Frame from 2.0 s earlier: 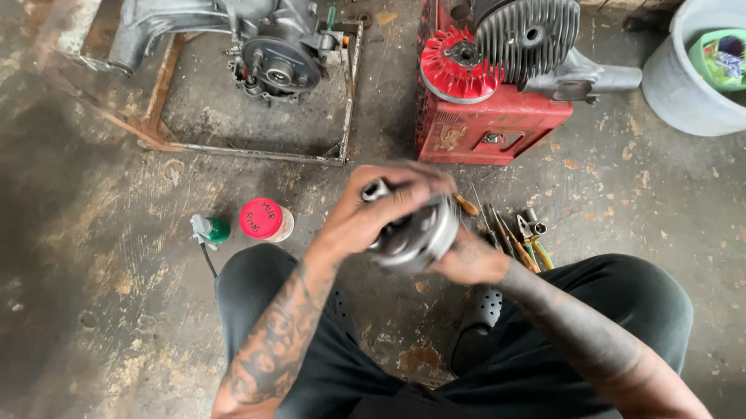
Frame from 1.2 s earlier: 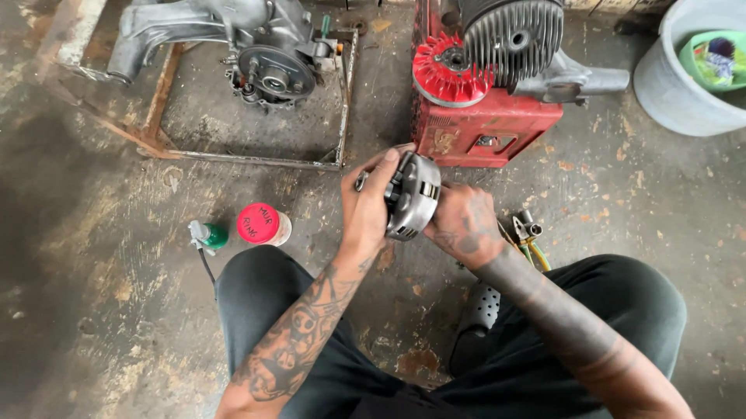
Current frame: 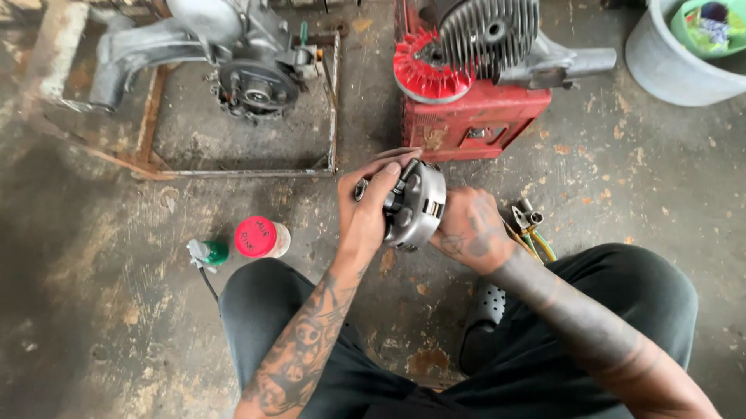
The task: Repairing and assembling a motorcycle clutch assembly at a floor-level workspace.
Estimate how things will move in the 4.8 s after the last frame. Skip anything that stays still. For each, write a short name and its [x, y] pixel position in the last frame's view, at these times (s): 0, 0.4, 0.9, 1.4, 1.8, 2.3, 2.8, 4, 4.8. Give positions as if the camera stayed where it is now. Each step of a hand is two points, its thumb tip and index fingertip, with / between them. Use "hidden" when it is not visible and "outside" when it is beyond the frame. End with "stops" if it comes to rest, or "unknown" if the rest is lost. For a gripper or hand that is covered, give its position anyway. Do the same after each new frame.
round metal clutch assembly with gear and shaft: [415, 205] [390, 266] [414, 231] [408, 202] [408, 213] [390, 270] [365, 205] [418, 171] [391, 124]
left hand: [400, 167]/[413, 160] [396, 226]/[428, 236] [410, 213]/[443, 180] [385, 180]/[401, 153] [387, 200]/[404, 159] [405, 242]/[432, 233] [345, 178]/[385, 147] [330, 169]/[390, 122] [345, 113]/[391, 105]
right hand: [427, 227]/[446, 217] [388, 323]/[409, 313] [422, 272]/[414, 223] [439, 212]/[446, 189] [425, 212]/[431, 206] [375, 321]/[399, 331] [410, 246]/[413, 240] [419, 154]/[418, 84] [395, 201]/[447, 56]

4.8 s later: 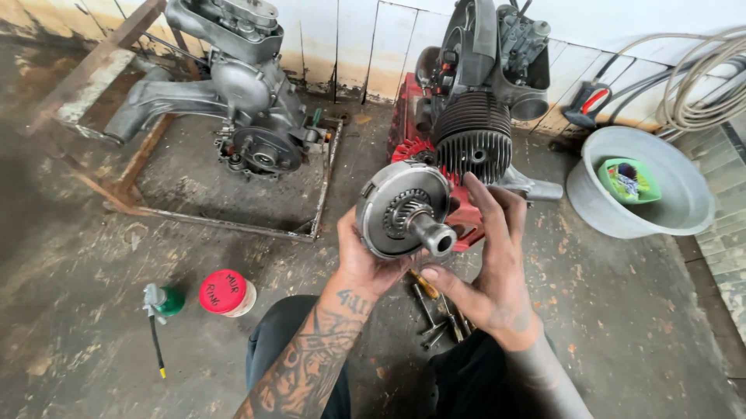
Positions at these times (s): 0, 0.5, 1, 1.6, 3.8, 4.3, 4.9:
round metal clutch assembly with gear and shaft: [404, 212] [422, 229] [426, 228] [428, 231] hidden hidden [425, 200]
left hand: [369, 197]/[406, 197] [395, 213]/[427, 205] [395, 214]/[419, 211] [400, 211]/[426, 208] unknown
right hand: [414, 280]/[469, 175] [422, 255]/[460, 194] [429, 250]/[459, 194] [442, 246]/[465, 195] unknown

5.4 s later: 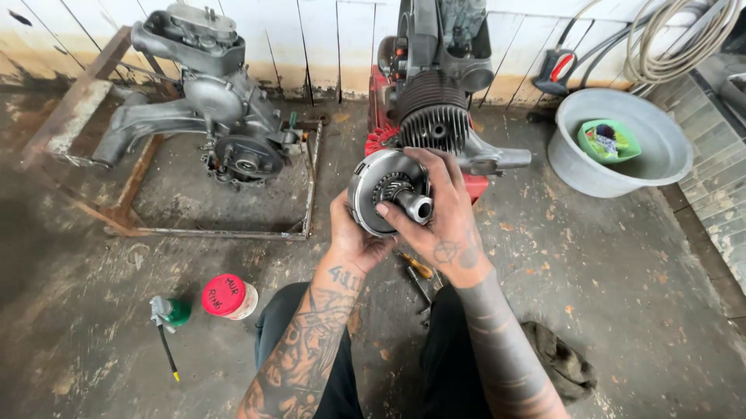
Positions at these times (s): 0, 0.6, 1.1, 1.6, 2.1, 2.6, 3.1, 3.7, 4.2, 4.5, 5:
round metal clutch assembly with gear and shaft: [392, 193] [414, 305] [397, 337] [388, 321] [386, 314] [385, 312] [387, 315] [387, 316] [385, 319] [383, 319] [381, 312]
left hand: [362, 180]/[386, 182] [385, 303]/[401, 320] [367, 317]/[371, 307] [365, 323]/[363, 300] [367, 332]/[365, 298] [370, 313]/[361, 296] [373, 304]/[372, 279] [376, 303]/[375, 279] [375, 304]/[375, 283] [376, 304]/[374, 287] [369, 314]/[358, 297]
right hand: [378, 209]/[406, 147] [409, 290]/[409, 256] [381, 327]/[386, 287] [381, 341]/[398, 288] [369, 329]/[390, 278] [396, 296]/[389, 284] [388, 301]/[389, 287] [387, 301]/[391, 288] [385, 305]/[388, 292] [381, 299]/[388, 293] [416, 297]/[405, 288]

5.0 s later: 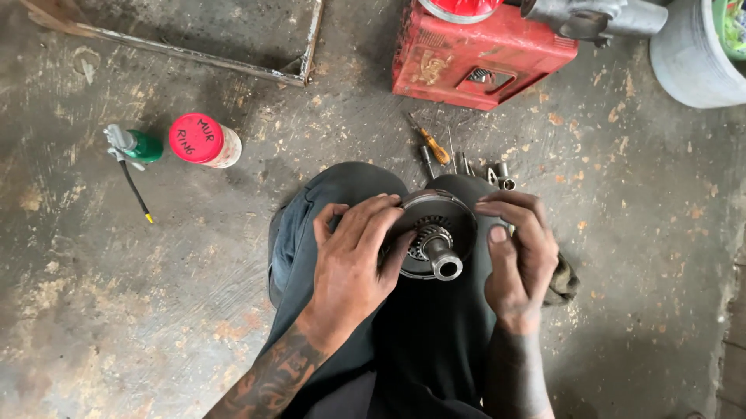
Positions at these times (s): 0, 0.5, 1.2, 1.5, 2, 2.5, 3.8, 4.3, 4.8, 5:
round metal clutch assembly with gear and shaft: [432, 235] [437, 237] [442, 242] [443, 241] [441, 227] stops
left hand: [413, 231]/[404, 211] [409, 242]/[407, 212] [414, 247]/[413, 223] [420, 237]/[415, 221] [418, 225]/[414, 210] [419, 223]/[415, 211] [419, 224]/[414, 210] [419, 226]/[414, 219] [419, 225]/[413, 212] [419, 222]/[414, 210]
right hand: [489, 227]/[472, 206] [454, 287]/[468, 207] [425, 247]/[464, 200] [443, 245]/[460, 201] [446, 238]/[458, 197] stops

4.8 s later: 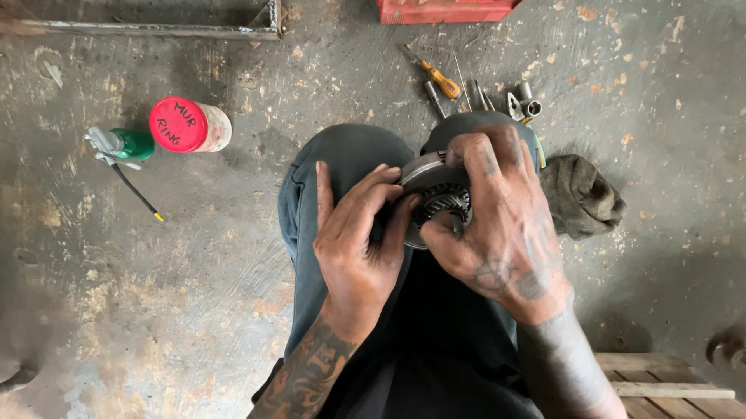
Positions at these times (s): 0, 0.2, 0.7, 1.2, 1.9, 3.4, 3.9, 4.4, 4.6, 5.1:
round metal clutch assembly with gear and shaft: [436, 200] [438, 199] [445, 197] [459, 231] [460, 261] [447, 266] [460, 258] [448, 254] [434, 249] [438, 242]
left hand: [412, 202]/[401, 191] [412, 199]/[402, 189] [417, 198]/[403, 186] [424, 224]/[430, 207] [422, 268]/[436, 249] [415, 268]/[424, 223] [433, 239]/[451, 214] [408, 251]/[401, 233] [397, 270]/[392, 229] [377, 284]/[387, 211]
right hand: [447, 219]/[453, 163] [449, 217]/[454, 166] [450, 215]/[464, 155] [417, 269]/[464, 182] [434, 278]/[436, 232] [434, 328]/[487, 220] [441, 279]/[455, 263] [452, 288]/[449, 260] [424, 282]/[425, 253] [375, 310]/[383, 280]

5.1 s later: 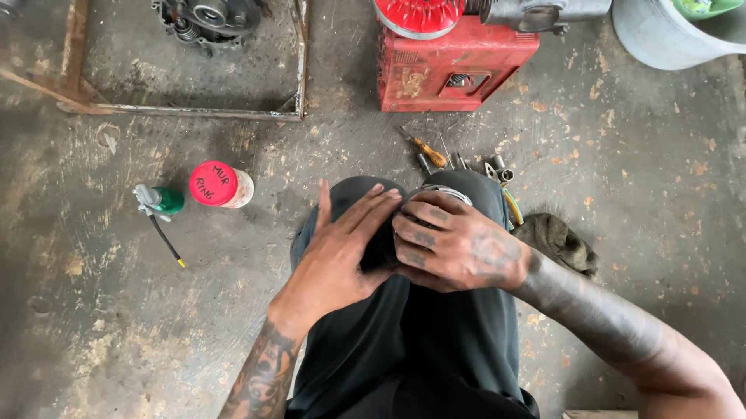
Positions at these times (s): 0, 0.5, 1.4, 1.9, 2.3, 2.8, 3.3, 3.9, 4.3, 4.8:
round metal clutch assembly with gear and shaft: [436, 219] [440, 228] [438, 233] [430, 244] [249, 153] [188, 171] [273, 145] [432, 168] [457, 171] [432, 174]
thin metal retaining ring: hidden hidden [458, 233] [535, 244] [485, 114] [380, 211] [382, 198] hidden hidden hidden
left hand: [388, 273]/[397, 200] [394, 270]/[418, 203] [432, 206]/[434, 182] [444, 220]/[423, 209] [186, 134]/[214, 126] [158, 175]/[176, 167] [223, 134]/[244, 126] [420, 146]/[422, 124] [415, 146]/[432, 147] [398, 124]/[425, 127]
right hand: [392, 264]/[396, 245] [404, 274]/[405, 259] [492, 220]/[485, 206] [575, 225]/[563, 215] [531, 135]/[517, 135] [393, 209]/[391, 206] [395, 141]/[388, 134] [459, 142]/[466, 121] [488, 136]/[487, 127] [465, 144]/[468, 114]

